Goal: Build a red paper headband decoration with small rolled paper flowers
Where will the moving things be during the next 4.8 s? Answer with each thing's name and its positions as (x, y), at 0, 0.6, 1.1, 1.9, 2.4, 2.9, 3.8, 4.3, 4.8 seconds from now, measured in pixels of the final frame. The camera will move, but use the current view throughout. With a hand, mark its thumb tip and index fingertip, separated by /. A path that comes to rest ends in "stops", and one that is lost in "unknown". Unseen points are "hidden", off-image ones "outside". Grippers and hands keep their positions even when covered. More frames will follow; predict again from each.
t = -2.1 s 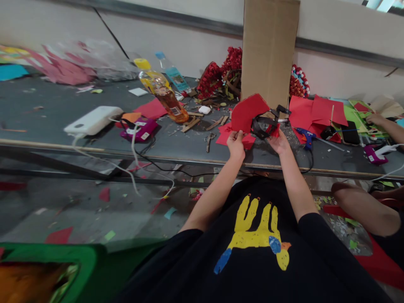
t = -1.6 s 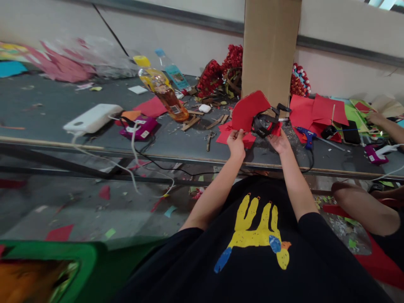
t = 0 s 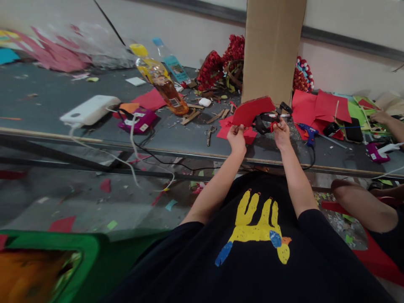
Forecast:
curved red cardboard band on black headband: (254, 109) (252, 103) (249, 101) (249, 103) (257, 108) (258, 109) (259, 113) (255, 111) (252, 105)
glue-stained red paper scrap: (275, 125) (274, 123) (275, 124) (280, 110) (280, 115) (280, 117) (273, 118) (301, 120) (299, 125)
right hand: (271, 123)/(277, 113) (275, 120)/(275, 119) (277, 120)/(276, 120) (283, 116)/(276, 110) (279, 123)/(272, 117) (277, 124)/(271, 117) (271, 128)/(262, 121) (313, 124)/(301, 115) (300, 123)/(293, 120)

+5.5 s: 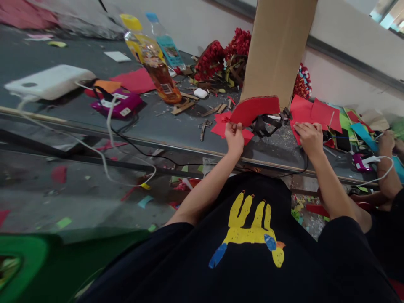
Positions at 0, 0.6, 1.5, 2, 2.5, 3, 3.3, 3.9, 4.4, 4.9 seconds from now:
curved red cardboard band on black headband: (255, 107) (257, 107) (255, 104) (256, 106) (258, 108) (260, 111) (260, 111) (261, 114) (261, 114) (265, 115)
glue-stained red paper scrap: (297, 131) (295, 129) (299, 127) (295, 123) (291, 119) (291, 121) stops
left hand: (240, 122)/(237, 122) (241, 121)/(238, 125) (240, 120)/(236, 127) (240, 119)/(236, 127) (243, 121)/(235, 130) (244, 121)/(237, 129) (244, 122)/(237, 129) (243, 123)/(238, 129) stops
right hand: (298, 130)/(291, 126) (297, 129)/(289, 122) (302, 128)/(303, 124) (299, 122)/(299, 124) (294, 117)/(293, 118) (291, 118)/(293, 119) (290, 118)/(293, 121) (290, 119)/(290, 122) (291, 119)/(290, 120) (294, 118)/(292, 126)

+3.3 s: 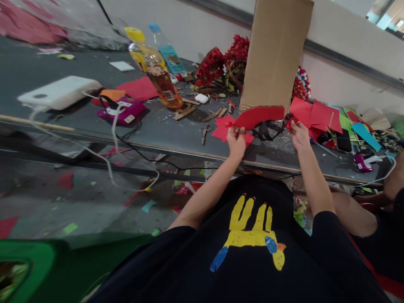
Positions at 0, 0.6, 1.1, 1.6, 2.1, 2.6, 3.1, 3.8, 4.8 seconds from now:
right hand: (290, 120)/(292, 123) (290, 121)/(290, 124) (290, 121)/(290, 122) (293, 119)/(292, 128) (293, 120)/(290, 128) (292, 121)/(288, 126) (292, 123)/(291, 124) (296, 128)/(294, 130) (291, 133)/(293, 130)

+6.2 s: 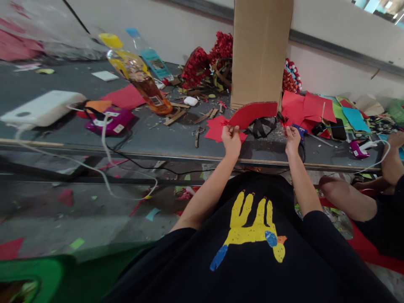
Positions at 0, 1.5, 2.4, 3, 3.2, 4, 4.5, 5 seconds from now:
curved red cardboard band on black headband: (254, 112) (256, 115) (264, 130) (253, 110) (251, 106) (255, 109) (258, 106) (258, 113)
left hand: (238, 123)/(234, 130) (238, 124)/(234, 131) (247, 130)/(245, 130) (238, 124)/(233, 130) (237, 123)/(232, 127) (244, 121)/(237, 122) (240, 109)/(234, 109) (242, 115)/(238, 114)
right hand: (288, 126)/(288, 128) (290, 125)/(290, 127) (287, 127)/(287, 127) (296, 126)/(294, 127) (296, 126)/(294, 127) (297, 126)/(294, 127) (297, 126)/(295, 128) (299, 127)/(297, 129)

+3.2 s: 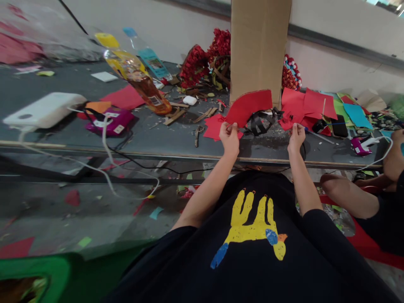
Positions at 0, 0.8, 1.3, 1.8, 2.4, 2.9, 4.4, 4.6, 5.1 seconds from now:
curved red cardboard band on black headband: (250, 104) (254, 107) (257, 104) (257, 111) (259, 114) stops
glue-stained red paper scrap: (288, 120) (289, 120) (290, 119) (293, 119) (295, 120) (298, 119) (238, 146) (233, 146) (77, 135)
left hand: (236, 121)/(232, 126) (244, 119)/(236, 120) (239, 107)/(233, 107) (241, 113)/(237, 112) (238, 118)/(238, 119) (245, 135)/(243, 139) (238, 156)/(238, 156) (236, 156)/(237, 158) (112, 134)/(134, 143)
right hand: (296, 123)/(295, 125) (297, 123)/(295, 125) (297, 123)/(295, 125) (300, 124)/(298, 127) (300, 124)/(298, 127) (303, 125)/(302, 127) (242, 151)/(245, 153) (239, 153)/(243, 154) (242, 156)/(235, 167)

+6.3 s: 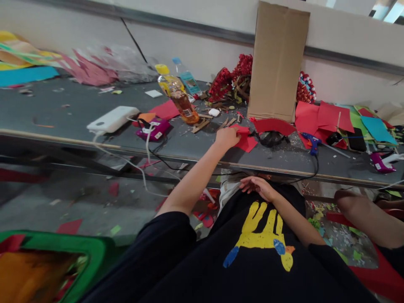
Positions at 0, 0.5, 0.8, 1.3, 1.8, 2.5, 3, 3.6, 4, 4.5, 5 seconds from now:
curved red cardboard band on black headband: (273, 125) (273, 125) (273, 125) (273, 125) (274, 125) (300, 124) (308, 128) (296, 129) (295, 133) (287, 136) (285, 138)
red paper square: (240, 131) (235, 125) (234, 123) (236, 132) (234, 132) (233, 132) (234, 132) (234, 133) (234, 133) (235, 134) (227, 122)
red paper square: hidden (238, 138) (238, 138) (238, 138) (238, 144) (232, 154) stops
left hand: (239, 134)/(236, 131) (231, 123)/(224, 125) (228, 125)/(227, 124) (231, 135)/(227, 140) (231, 137)/(231, 139) (230, 137)/(230, 139) (230, 137)/(230, 139) (233, 141)/(235, 142) (235, 143)/(236, 140) (233, 142)/(234, 140) (227, 119)/(222, 119)
right hand: (250, 178)/(241, 181) (252, 176)/(243, 181) (252, 176)/(244, 181) (261, 162)/(257, 164) (271, 142)/(274, 145) (298, 146)/(293, 148) (300, 151)/(292, 154) (291, 147)/(282, 154) (293, 145)/(286, 147) (289, 146)/(283, 144) (284, 150)/(280, 146)

